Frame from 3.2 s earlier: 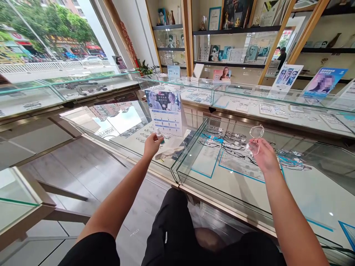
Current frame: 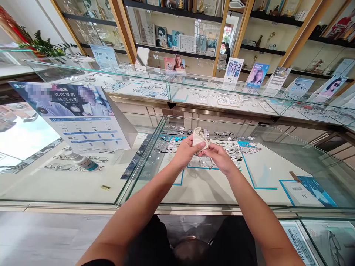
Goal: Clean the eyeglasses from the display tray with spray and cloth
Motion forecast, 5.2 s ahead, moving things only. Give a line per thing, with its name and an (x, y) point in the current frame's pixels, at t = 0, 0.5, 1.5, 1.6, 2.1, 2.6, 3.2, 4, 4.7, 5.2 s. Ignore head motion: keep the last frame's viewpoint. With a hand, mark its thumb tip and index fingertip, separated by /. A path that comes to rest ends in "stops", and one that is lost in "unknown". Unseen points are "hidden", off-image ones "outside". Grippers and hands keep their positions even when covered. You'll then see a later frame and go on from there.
clear round-framed eyeglasses: (205, 144) (206, 145) (204, 147) (205, 145) (203, 147) (201, 147) (202, 147) (210, 140) (215, 139) (215, 140)
beige cleaning cloth: (199, 140) (200, 139) (198, 141) (199, 139) (198, 141) (198, 140) (198, 142) (198, 141) (208, 155) (205, 155)
left hand: (207, 143)/(206, 142) (206, 146)/(206, 138) (201, 137)/(201, 143) (204, 143)/(204, 139) (200, 137)/(201, 142) (199, 135)/(203, 144) (200, 136)/(205, 142) (198, 133)/(202, 135) (208, 142)/(213, 148) (207, 145)/(210, 153)
right hand: (203, 149)/(201, 151) (207, 147)/(206, 151) (206, 147)/(204, 151) (207, 146)/(206, 150) (205, 148)/(203, 151) (203, 150)/(201, 151) (204, 148)/(202, 151) (214, 142)/(214, 146) (217, 139)/(216, 142) (216, 139)/(216, 142)

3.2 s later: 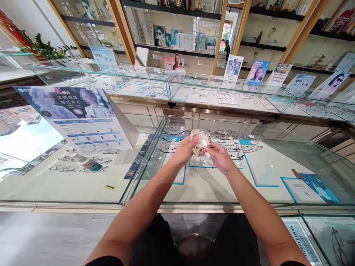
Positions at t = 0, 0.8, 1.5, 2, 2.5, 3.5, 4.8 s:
clear round-framed eyeglasses: (204, 146) (211, 139) (216, 138) (216, 139) (211, 139) stops
beige cleaning cloth: (199, 141) (199, 141) (209, 154) (207, 154) (209, 153) (207, 152) (206, 153)
left hand: (201, 135)/(206, 142) (199, 132)/(203, 134) (209, 141)/(214, 147) (208, 144)/(211, 152) (211, 143)/(213, 152) (213, 146)/(213, 149) (210, 143)/(213, 149)
right hand: (205, 147)/(204, 151) (215, 141)/(215, 145) (218, 138)/(217, 141) (217, 138)/(217, 141) (212, 141)/(213, 145) (211, 142)/(210, 146) (213, 142)/(209, 143)

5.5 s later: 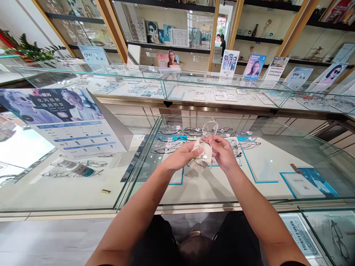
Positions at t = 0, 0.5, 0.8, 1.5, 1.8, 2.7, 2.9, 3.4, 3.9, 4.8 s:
clear round-framed eyeglasses: (207, 138) (207, 139) (207, 138) (208, 138) (207, 139) (207, 139) (207, 139) (208, 138) (207, 138) (218, 133)
beige cleaning cloth: (202, 153) (201, 154) (202, 152) (204, 151) (201, 155) (204, 156) (203, 157) (207, 151) (203, 151) (145, 147)
left hand: (206, 150)/(210, 152) (204, 143)/(211, 146) (209, 156)/(211, 148) (210, 153)/(211, 147) (205, 141)/(210, 145) (206, 141)/(212, 147) (208, 143)/(212, 147) (214, 151)/(214, 146) (213, 147)/(211, 145) (149, 142)/(147, 146)
right hand: (209, 140)/(208, 143) (208, 141)/(207, 144) (209, 140)/(209, 143) (209, 140)/(209, 142) (207, 141)/(207, 143) (208, 139)/(208, 141) (209, 139)/(210, 142) (211, 137)/(211, 141) (209, 138)/(209, 141) (222, 134)/(220, 136)

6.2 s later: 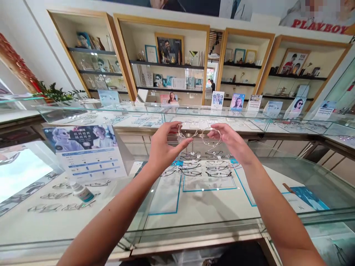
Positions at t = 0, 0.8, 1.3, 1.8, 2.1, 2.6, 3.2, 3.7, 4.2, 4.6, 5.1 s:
clear round-framed eyeglasses: (200, 134) (195, 115) (192, 116) (194, 114) (194, 114) (194, 114) (194, 115) (195, 115) (196, 117) (196, 116) (193, 136)
left hand: (191, 138)/(183, 124) (188, 123)/(176, 108) (188, 122)/(175, 110) (188, 122)/(178, 109) (188, 122)/(176, 109) (189, 122)/(175, 109) (189, 121)/(177, 111) (191, 123)/(176, 112) (191, 123)/(179, 113) (191, 124)/(176, 112) (187, 144)/(173, 133)
right hand: (220, 135)/(211, 128) (207, 125)/(214, 114) (205, 124)/(211, 114) (204, 124)/(212, 111) (205, 124)/(211, 111) (205, 125)/(212, 111) (205, 124)/(211, 114) (206, 126)/(211, 114) (208, 125)/(213, 112) (206, 125)/(212, 113) (217, 135)/(212, 133)

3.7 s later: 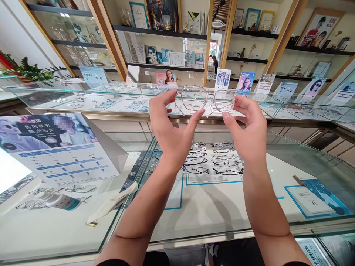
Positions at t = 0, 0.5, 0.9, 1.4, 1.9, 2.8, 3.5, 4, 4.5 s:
clear round-framed eyeglasses: (210, 99) (210, 102) (211, 100) (203, 131) (200, 148) (196, 151) (197, 153) (199, 154) (205, 158)
left hand: (201, 112)/(178, 92) (201, 112)/(182, 95) (203, 113)/(178, 93) (195, 142)/(175, 128) (196, 158)/(182, 149) (197, 159)/(182, 148) (198, 159)/(183, 146) (198, 159)/(187, 146) (204, 165)/(201, 151)
right hand: (225, 116)/(233, 97) (229, 115)/(239, 93) (228, 116)/(236, 96) (241, 131)/(229, 126) (225, 148)/(217, 143) (223, 148)/(212, 144) (223, 149)/(211, 147) (225, 149)/(216, 146) (214, 160)/(212, 162)

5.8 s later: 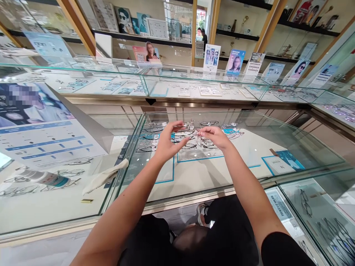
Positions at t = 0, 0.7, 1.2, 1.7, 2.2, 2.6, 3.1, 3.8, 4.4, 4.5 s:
clear round-framed eyeglasses: (193, 133) (245, 143) (244, 140) (241, 142) (238, 133) (235, 131) (234, 127) (187, 131) (184, 131) (183, 132)
left hand: (189, 138)/(184, 124) (184, 136)/(185, 134) (184, 136)/(185, 136) (184, 137)/(185, 137) (183, 136)/(184, 137) (183, 136)/(184, 137) (182, 134)/(183, 136) (186, 135)/(188, 133) (184, 134)/(182, 135) (183, 133)/(181, 135)
right hand: (199, 133)/(198, 135) (251, 139)/(250, 141) (248, 137)/(248, 139) (247, 140)/(247, 141) (247, 124)/(247, 125) (242, 122)/(242, 124) (241, 114)/(241, 116) (198, 120)/(197, 123) (193, 127)/(194, 129) (189, 130)/(189, 130)

